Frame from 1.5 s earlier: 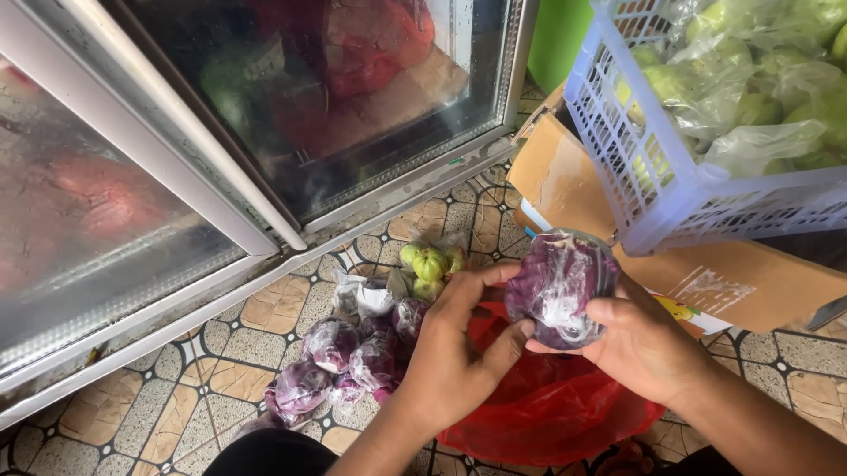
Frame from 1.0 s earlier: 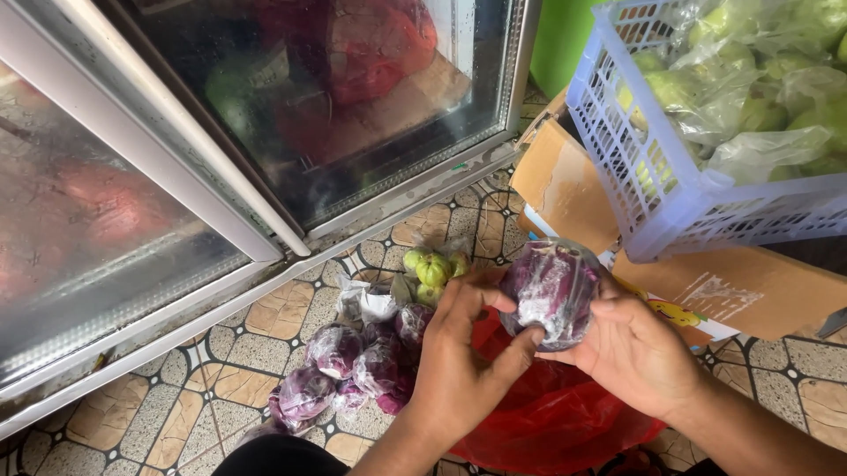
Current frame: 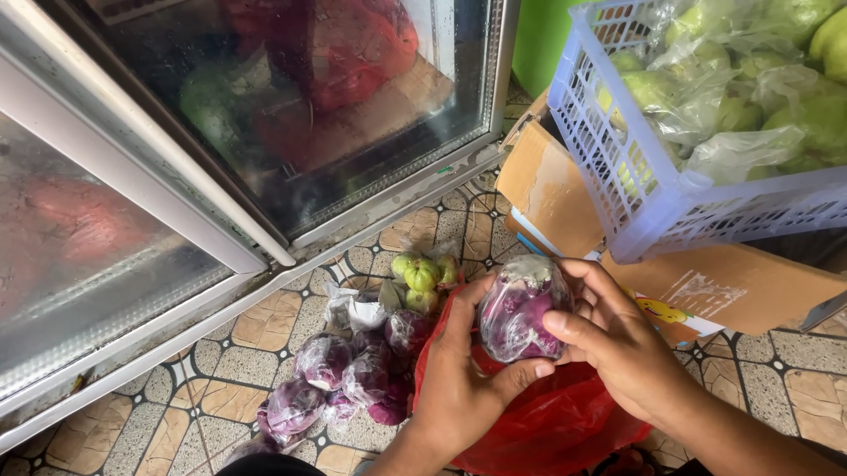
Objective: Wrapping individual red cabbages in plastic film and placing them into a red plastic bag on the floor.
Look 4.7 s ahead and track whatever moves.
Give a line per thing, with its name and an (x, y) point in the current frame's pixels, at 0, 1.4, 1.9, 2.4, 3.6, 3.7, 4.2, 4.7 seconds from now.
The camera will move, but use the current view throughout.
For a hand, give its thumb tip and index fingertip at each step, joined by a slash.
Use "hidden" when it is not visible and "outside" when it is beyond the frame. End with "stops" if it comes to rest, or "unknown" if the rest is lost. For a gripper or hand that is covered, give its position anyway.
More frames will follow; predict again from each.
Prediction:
small film-wrapped red cabbage: (525, 309) (548, 265) (544, 256) (531, 275) (539, 257) (536, 259) (542, 272) (499, 303)
left hand: (551, 364)/(498, 278) (556, 343)/(536, 302) (534, 329)/(530, 299) (514, 327)/(511, 326) (525, 324)/(517, 322) (519, 323)/(517, 320) (510, 311)/(509, 305) (478, 301)/(510, 319)
right hand: (550, 318)/(547, 276) (559, 342)/(554, 257) (572, 333)/(553, 257) (565, 352)/(553, 266) (600, 321)/(566, 252) (600, 319)/(559, 252) (570, 352)/(553, 267) (527, 361)/(527, 301)

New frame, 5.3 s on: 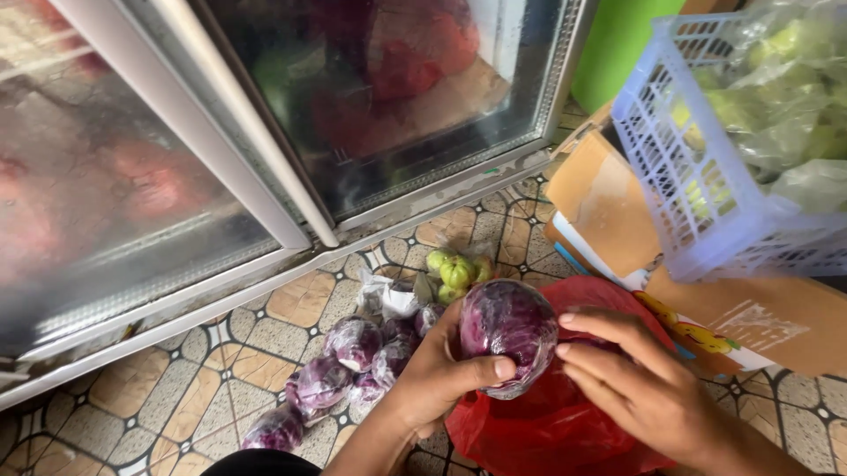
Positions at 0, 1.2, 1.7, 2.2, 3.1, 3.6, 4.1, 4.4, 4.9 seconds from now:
small film-wrapped red cabbage: (507, 336) (252, 384) (343, 441) (338, 429) (343, 433) stops
left hand: (510, 365)/(503, 302) (292, 376)/(248, 371) (367, 441)/(358, 423) (354, 455)/(351, 400) (544, 389)/(530, 386) (497, 266)/(511, 279) (530, 279)/(531, 288) (536, 298)/(532, 302) (551, 359)/(522, 347)

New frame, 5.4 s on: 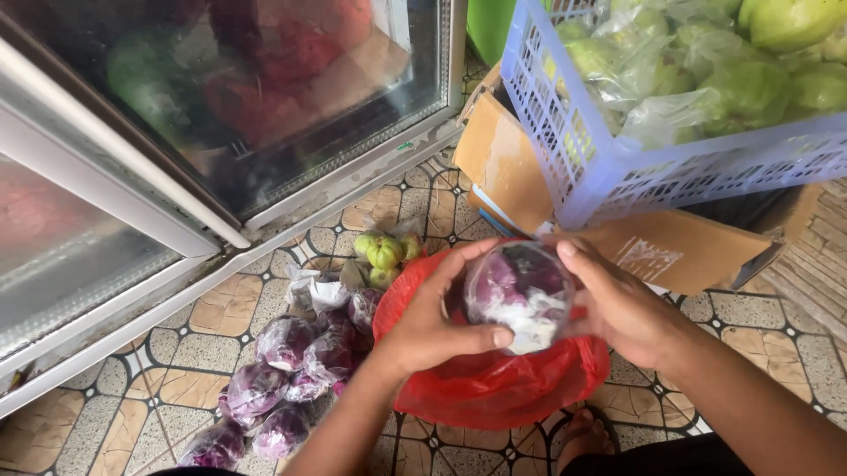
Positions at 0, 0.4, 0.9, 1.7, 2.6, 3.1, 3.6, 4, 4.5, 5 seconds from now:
large film-wrapped red cabbage: (519, 296) (493, 293) (481, 284) (491, 263) (511, 242) (490, 248) (489, 262) (491, 270) (489, 275) (490, 280)
left hand: (508, 342)/(501, 247) (478, 354)/(442, 260) (461, 319)/(445, 302) (472, 325)/(471, 322) (495, 322)/(501, 285) (460, 291)/(400, 235) (487, 322)/(427, 224) (471, 306)/(448, 280) (447, 287)/(440, 289) (424, 280)/(425, 293)
right hand: (563, 250)/(533, 248) (533, 276)/(476, 250) (522, 291)/(485, 235) (520, 284)/(515, 215) (557, 233)/(516, 207) (531, 268)/(507, 207) (525, 302)/(521, 224) (512, 320)/(522, 226) (495, 328)/(508, 221) (491, 337)/(507, 226)

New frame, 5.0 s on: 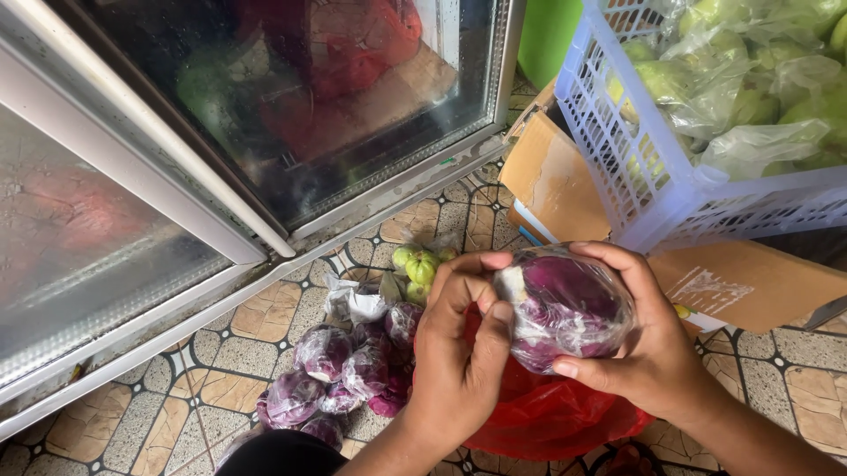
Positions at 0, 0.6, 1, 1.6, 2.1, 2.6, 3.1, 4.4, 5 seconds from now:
large film-wrapped red cabbage: (564, 308) (550, 308) (536, 317) (550, 321) (545, 313) (516, 288) (530, 299) (524, 332) (537, 316)
left hand: (500, 306)/(499, 320) (499, 290)/(492, 285) (543, 340)/(502, 270) (493, 307)/(527, 281) (499, 312)/(515, 270) (451, 276)/(503, 260) (458, 275)/(533, 272) (489, 279)/(502, 281) (523, 349)/(512, 261)
right hand: (559, 367)/(576, 251) (535, 366)/(577, 250) (551, 356)/(549, 267) (601, 307)/(585, 264) (586, 324)/(588, 310) (577, 371)/(549, 349) (558, 369)/(578, 232) (561, 365)/(526, 266) (589, 300)/(543, 252)

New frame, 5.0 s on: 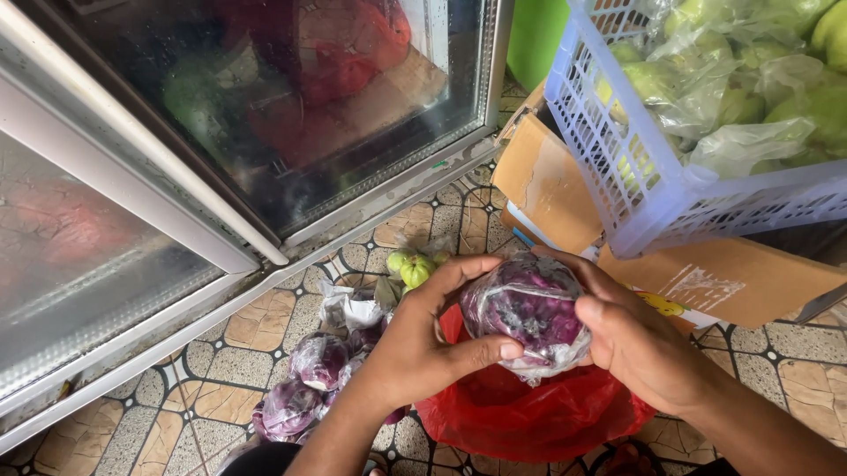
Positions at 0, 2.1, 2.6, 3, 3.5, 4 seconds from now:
large film-wrapped red cabbage: (528, 316) outside outside outside stops
left hand: (514, 349)/(502, 262) outside/(282, 467) (313, 473)/(311, 466) (318, 470)/(308, 464) (477, 388)/(468, 390) (503, 340)/(485, 315)

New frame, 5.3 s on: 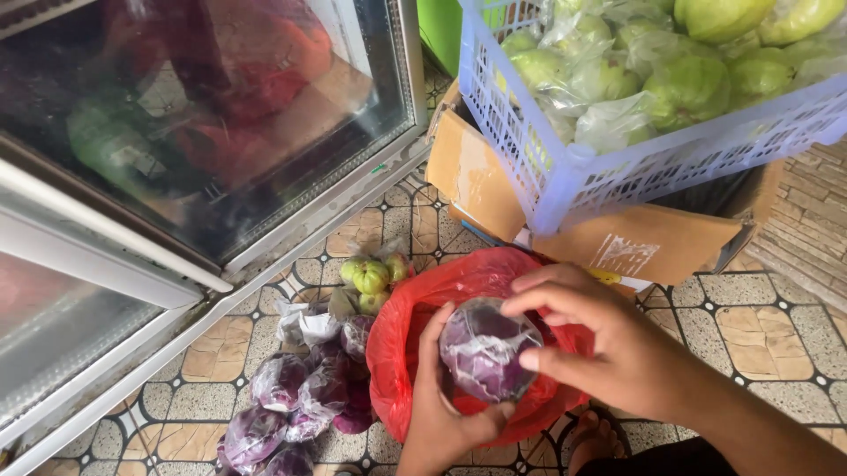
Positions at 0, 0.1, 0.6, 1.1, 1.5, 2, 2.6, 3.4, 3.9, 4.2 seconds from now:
loosely wrapped red cabbage: (490, 349) (485, 357) (467, 351) (464, 355) (453, 356) (472, 374) (491, 341) (493, 329) (497, 339) (506, 332)
left hand: (509, 409)/(453, 307) (507, 421)/(442, 317) (492, 420)/(406, 324) (492, 419)/(400, 330) (475, 430)/(386, 327) (453, 475)/(429, 331) (418, 403)/(403, 361) (461, 425)/(467, 401) (491, 423)/(488, 404) (414, 414)/(414, 387)
right hand: (527, 360)/(505, 318) (510, 378)/(495, 352) (508, 384)/(505, 392) (490, 397)/(493, 396) (498, 433)/(490, 424) (479, 462)/(449, 307) (472, 420)/(465, 282) (476, 392)/(472, 277) (492, 356)/(474, 290) (493, 380)/(484, 273)

